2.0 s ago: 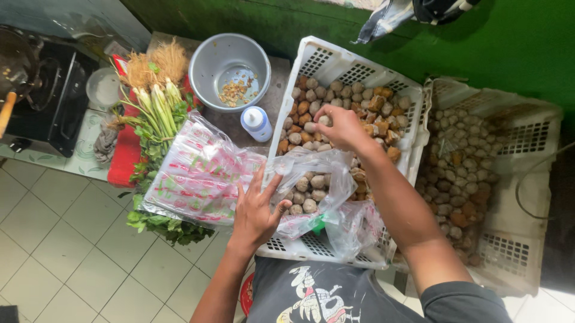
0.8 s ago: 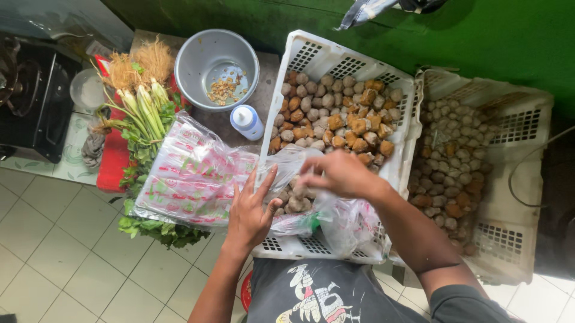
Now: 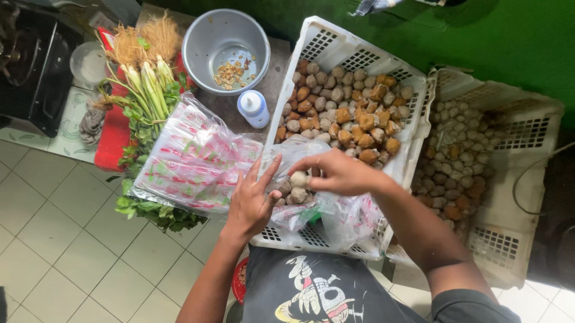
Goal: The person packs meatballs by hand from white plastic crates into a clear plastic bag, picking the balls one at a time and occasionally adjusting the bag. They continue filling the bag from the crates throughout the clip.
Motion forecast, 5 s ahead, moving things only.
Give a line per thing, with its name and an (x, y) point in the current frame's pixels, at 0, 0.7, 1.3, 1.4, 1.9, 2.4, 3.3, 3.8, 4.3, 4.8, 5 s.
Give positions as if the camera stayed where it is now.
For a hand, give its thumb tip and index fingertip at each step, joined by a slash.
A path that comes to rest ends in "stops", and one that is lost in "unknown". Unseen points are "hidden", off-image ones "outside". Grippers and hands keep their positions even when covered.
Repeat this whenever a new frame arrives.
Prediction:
clear plastic bag: (298, 179) (311, 176) (303, 178) (303, 178) (303, 178) (303, 178) (303, 178) (291, 185) (303, 178) (298, 180) (297, 181)
gray meatball: hidden hidden (332, 113) (317, 157) hidden hidden hidden hidden hidden hidden hidden
gray meatball: hidden hidden hidden hidden hidden hidden hidden hidden hidden (326, 114) (309, 193)
left hand: (282, 194)/(278, 156) (298, 206)/(278, 155) (307, 216)/(298, 170) (322, 220)/(314, 186) (336, 251)/(346, 230) (279, 204)/(258, 173) (267, 202)/(245, 164) (350, 232)/(349, 204) (299, 204)/(299, 186) (322, 234)/(329, 211) (324, 239)/(337, 224)
right hand: (315, 180)/(297, 168) (336, 114)/(333, 110) (333, 130)/(331, 108) (323, 168)/(315, 152) (323, 115)/(327, 107) (314, 123)/(319, 112) (332, 110)/(333, 104) (300, 197)/(292, 184) (326, 105)/(325, 108) (321, 119)/(323, 115) (307, 207)/(302, 192)

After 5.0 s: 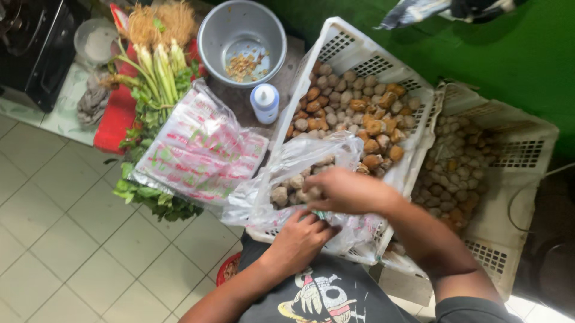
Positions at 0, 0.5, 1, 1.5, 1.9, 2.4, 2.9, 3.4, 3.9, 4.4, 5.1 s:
left hand: (323, 239)/(337, 225) (292, 200)/(291, 182) (296, 216)/(278, 172) (294, 219)/(278, 168) (295, 224)/(278, 170) (296, 226)/(280, 170) (301, 222)/(280, 167) (289, 200)/(283, 180) (301, 215)/(301, 201) (294, 226)/(315, 213) (302, 222)/(312, 211)
right hand: (310, 205)/(306, 191) (344, 100)/(340, 88) (343, 122)/(342, 104) (332, 123)/(335, 117) (339, 113)/(339, 109) (345, 205)/(337, 171) (340, 123)/(351, 123) (330, 127)/(338, 122) (328, 127)/(326, 114) (324, 179)/(314, 163) (326, 90)/(331, 71)

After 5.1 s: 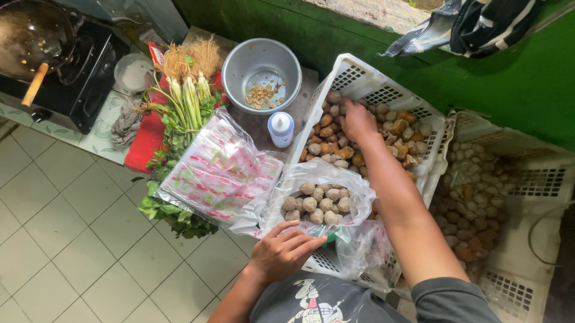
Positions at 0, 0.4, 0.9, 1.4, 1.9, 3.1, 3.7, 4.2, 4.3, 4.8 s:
gray meatball: hidden hidden hidden hidden hidden hidden hidden (357, 111) (347, 128) hidden
left hand: (314, 248)/(324, 238) (310, 257)/(331, 246) (306, 249)/(327, 239) stops
right hand: (339, 118)/(344, 100) (322, 196)/(319, 185) (347, 120)/(350, 106) (356, 148)/(356, 140) (353, 147)/(347, 153) (337, 171)/(323, 162) (371, 117)/(367, 103) (347, 112)/(355, 104) (339, 133)/(339, 124) (352, 140)/(347, 127)

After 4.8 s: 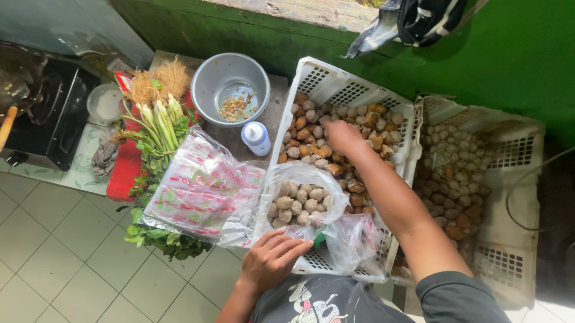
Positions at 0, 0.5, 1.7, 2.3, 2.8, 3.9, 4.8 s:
left hand: (297, 251)/(310, 242) (297, 253)/(310, 242) (296, 250)/(307, 241) (274, 294)/(259, 277) (259, 318)/(238, 299) (273, 225)/(252, 198) (268, 223)/(254, 201)
right hand: (333, 138)/(326, 126) (308, 206)/(304, 190) (303, 203)/(287, 183) (311, 122)/(306, 114) (305, 123)/(305, 114) (324, 135)/(317, 120) (325, 123)/(327, 110)

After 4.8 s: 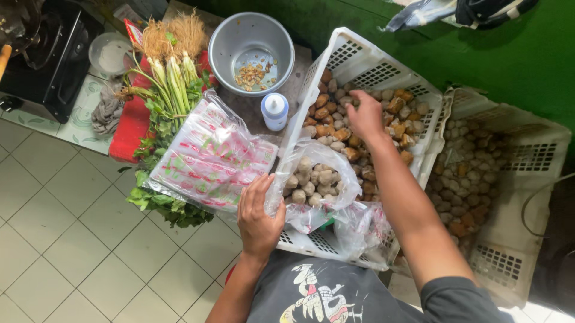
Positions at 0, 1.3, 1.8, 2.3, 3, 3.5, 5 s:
clear plastic bag: (314, 181) (315, 180) (311, 185) (348, 205) (338, 217) (334, 219) (330, 222)
left hand: (280, 200)/(270, 175) (282, 201)/(270, 175) (277, 210)/(269, 185) (266, 213)/(276, 194) (275, 241)/(289, 229) (274, 271)/(272, 246) (261, 294)/(269, 241)
right hand: (346, 103)/(351, 90) (354, 106)/(356, 103) (337, 182)/(338, 156) (417, 191)/(409, 188) (403, 200)/(379, 175) (353, 120)/(354, 114) (341, 191)/(328, 181)

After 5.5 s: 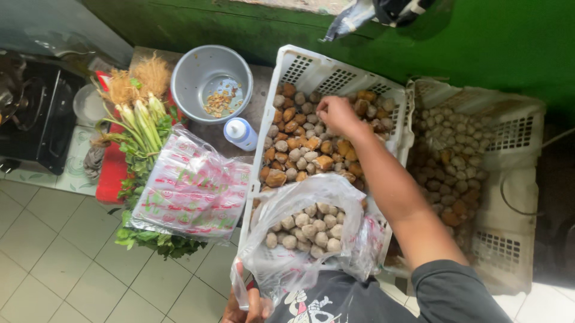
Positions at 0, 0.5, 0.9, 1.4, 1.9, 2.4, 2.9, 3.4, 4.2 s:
left hand: (233, 316)/(240, 269) (252, 302)/(253, 267) (251, 313)/(252, 250) outside/(246, 269) (250, 294)/(259, 242) (246, 298)/(244, 248) (259, 288)/(246, 246) (237, 304)/(243, 247) (235, 289)/(243, 235)
right hand: (315, 112)/(315, 108) (305, 121)/(303, 110) (297, 250)/(274, 236) (309, 113)/(300, 102) (316, 121)/(307, 109) (306, 104)/(309, 91) (298, 98)/(305, 87) (312, 111)/(316, 110) (293, 220)/(281, 197)

